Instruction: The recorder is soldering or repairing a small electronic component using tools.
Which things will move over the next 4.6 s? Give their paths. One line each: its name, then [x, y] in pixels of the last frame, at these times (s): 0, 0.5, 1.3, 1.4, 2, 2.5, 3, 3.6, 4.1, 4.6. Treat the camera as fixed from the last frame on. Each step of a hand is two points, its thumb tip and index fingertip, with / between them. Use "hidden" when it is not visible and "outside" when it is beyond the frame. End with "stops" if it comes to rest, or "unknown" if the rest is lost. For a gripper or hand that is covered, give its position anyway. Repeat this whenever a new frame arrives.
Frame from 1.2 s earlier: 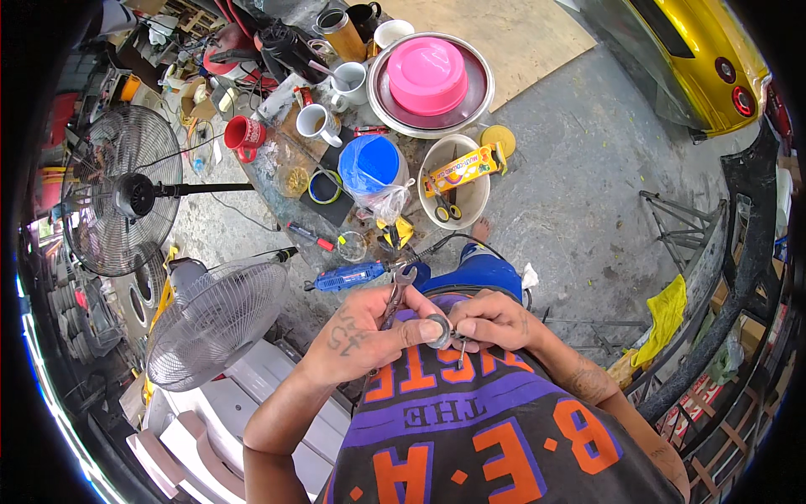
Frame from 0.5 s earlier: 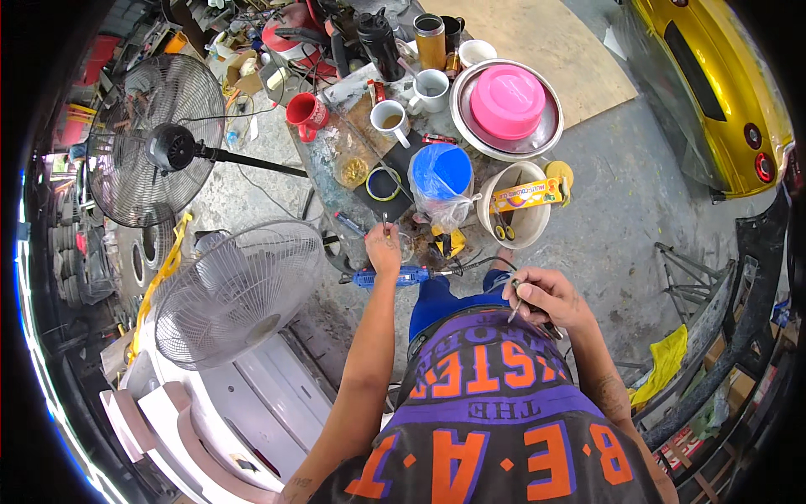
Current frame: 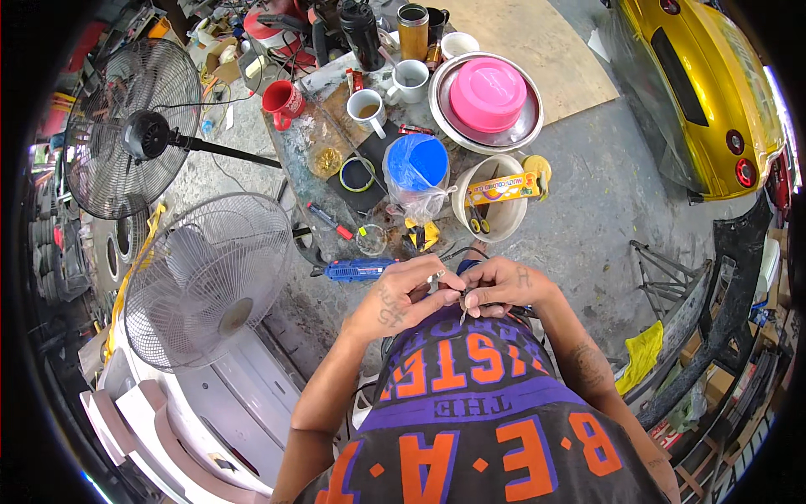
small round metal component with wire leads: [463, 299] [455, 301] [385, 253] [385, 250] [391, 247] [394, 256] [398, 247] [390, 241] [390, 238] hidden
short white cigarette: [436, 277] [444, 288] [381, 233] [375, 232] [368, 217] [366, 246] [342, 201] [340, 194] [335, 208] hidden
left hand: [456, 295]/[462, 281] [445, 301]/[436, 292] [387, 242]/[382, 252] [381, 236]/[377, 254] [377, 223]/[367, 235] [385, 252]/[387, 252] [354, 208]/[351, 214] [349, 204]/[346, 208] [342, 214]/[342, 216] [361, 255]/[363, 246]
right hand: [466, 301]/[455, 303] [456, 313]/[458, 318] [383, 269]/[393, 271] [379, 260]/[387, 262] [383, 256]/[385, 254] [387, 268]/[391, 262] [392, 256]/[390, 243] [382, 248]/[384, 238] [383, 244]/[388, 231] [385, 240]/[398, 222]

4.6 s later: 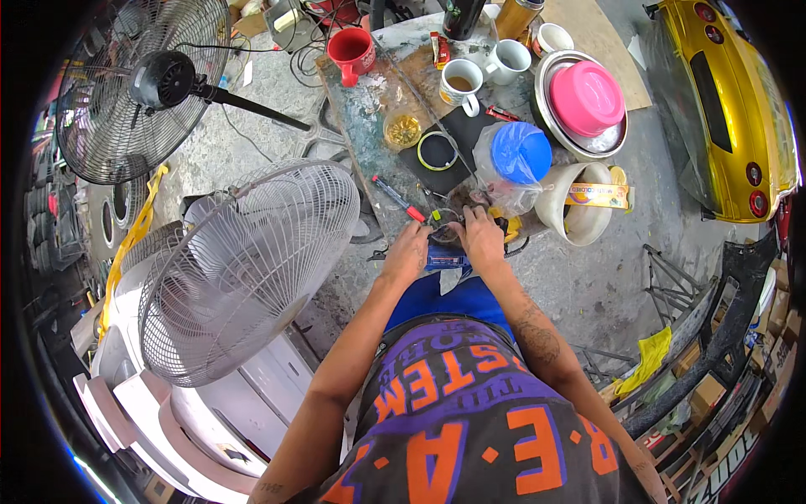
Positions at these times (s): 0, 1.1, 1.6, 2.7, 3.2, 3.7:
black corded soldering iron: hidden [484, 249] [478, 251] [451, 189] [438, 166] [454, 231]
left hand: [425, 240]/[428, 231] [461, 245]/[459, 225] [462, 263]/[459, 237] [458, 209]/[455, 218] [447, 186]/[436, 187] [446, 239]/[439, 239]
right hand: [454, 227]/[468, 209] [485, 245]/[491, 231] [481, 242]/[487, 230] [501, 248]/[500, 232] [528, 250]/[520, 236] [521, 263]/[509, 249]

